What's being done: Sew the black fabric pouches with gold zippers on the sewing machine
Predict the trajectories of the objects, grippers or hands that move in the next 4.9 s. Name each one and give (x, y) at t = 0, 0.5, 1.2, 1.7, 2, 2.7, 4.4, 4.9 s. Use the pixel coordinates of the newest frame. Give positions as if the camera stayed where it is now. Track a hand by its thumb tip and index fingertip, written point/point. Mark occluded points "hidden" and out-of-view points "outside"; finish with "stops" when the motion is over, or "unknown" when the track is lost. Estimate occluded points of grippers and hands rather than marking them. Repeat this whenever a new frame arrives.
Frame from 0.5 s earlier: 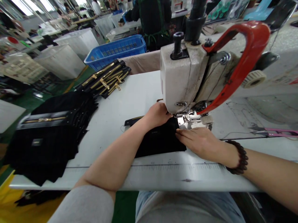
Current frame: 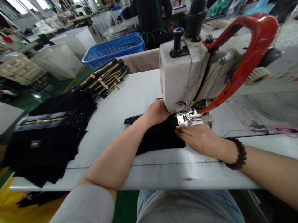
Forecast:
black fabric pouch with gold zipper: (158, 135) (158, 130) (148, 120) (151, 123) (149, 121) (152, 122) stops
left hand: (171, 110)/(173, 109) (167, 105)/(170, 104) (169, 125)/(171, 126) (164, 116)/(166, 123) (170, 126)/(175, 126) (175, 140)/(180, 135) stops
right hand: (183, 135)/(176, 134) (183, 129)/(176, 127) (190, 124)/(193, 121) (184, 136)/(178, 133) (181, 138)/(179, 137) (185, 145)/(182, 141) (188, 143)/(184, 140) (189, 144)/(187, 143)

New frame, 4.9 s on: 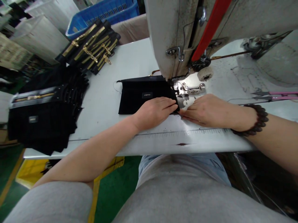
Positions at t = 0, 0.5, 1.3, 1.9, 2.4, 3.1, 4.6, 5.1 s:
black fabric pouch with gold zipper: (146, 95) (146, 95) (145, 90) (143, 82) (142, 81) (145, 82) (167, 132) (165, 131)
left hand: (171, 111)/(177, 107) (172, 112)/(177, 108) (166, 107)/(173, 103) (164, 99)/(170, 95) (164, 94)/(170, 90) (149, 87)/(151, 81) (163, 107)/(171, 97) (164, 109)/(173, 102)
right hand: (183, 115)/(182, 115) (184, 120)/(184, 116) (179, 114)/(176, 106) (178, 103)/(175, 96) (181, 101)/(175, 98) (183, 100)/(178, 99) (179, 111)/(175, 104) (180, 113)/(180, 109)

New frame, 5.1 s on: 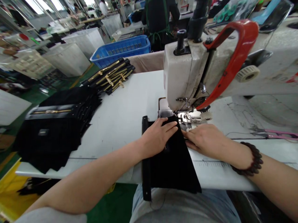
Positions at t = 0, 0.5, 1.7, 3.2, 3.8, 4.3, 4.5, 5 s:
black fabric pouch with gold zipper: (169, 158) (167, 153) (164, 145) (164, 150) (166, 153) (163, 139) (163, 131) (160, 117)
left hand: (169, 135)/(177, 128) (168, 131)/(176, 125) (166, 170)/(180, 158) (173, 182)/(183, 174) (183, 188)/(188, 178) (179, 176)/(180, 169) (177, 163)/(178, 160) (174, 140)/(174, 140)
right hand: (184, 140)/(184, 136) (183, 136)/(184, 132) (191, 185)/(185, 177) (196, 188)/(197, 192) (200, 191)/(194, 190) (191, 176)/(189, 179) (188, 165)/(186, 169) (183, 143)/(182, 145)

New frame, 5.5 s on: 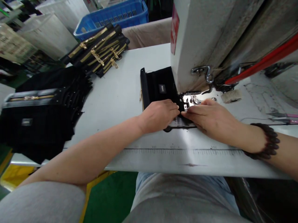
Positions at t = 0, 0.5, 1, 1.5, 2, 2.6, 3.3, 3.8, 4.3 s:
black fabric pouch with gold zipper: (161, 92) (161, 90) (160, 88) (159, 88) (160, 87) (162, 90) (162, 89) (161, 85) (158, 81)
left hand: (178, 115)/(178, 114) (177, 111)/(177, 111) (177, 107)/(179, 109) (178, 104)/(178, 109) (175, 110)/(179, 109) (178, 115)/(177, 115) (178, 117)/(179, 114) (176, 110)/(177, 108) (174, 104)/(174, 105)
right hand: (189, 116)/(184, 117) (191, 121)/(187, 116) (190, 118)/(187, 117) (188, 111)/(185, 108) (186, 111)/(183, 112) (187, 117)/(185, 116) (192, 118)/(185, 116) (192, 118)/(185, 116) (191, 117)/(182, 114)

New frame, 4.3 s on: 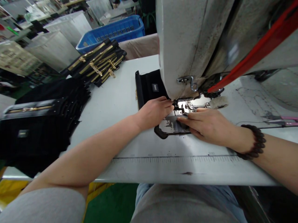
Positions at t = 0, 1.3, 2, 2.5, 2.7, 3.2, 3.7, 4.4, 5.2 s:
black fabric pouch with gold zipper: (153, 89) (158, 132) (155, 132) (150, 126) (150, 127) (149, 126) (149, 118) (147, 108) (148, 110)
left hand: (170, 110)/(170, 111) (171, 130)/(172, 121) (177, 133)/(181, 123) (181, 149)/(181, 130) (178, 154)/(180, 135) (178, 147)/(184, 138) (177, 136)/(180, 129) (166, 118)/(179, 113) (171, 125)/(176, 120)
right hand: (187, 123)/(179, 120) (186, 129)/(181, 121) (195, 140)/(188, 141) (196, 141)/(194, 137) (196, 148)/(192, 147) (194, 144)/(192, 144) (189, 133)/(191, 136) (184, 121)/(184, 108) (187, 124)/(183, 119)

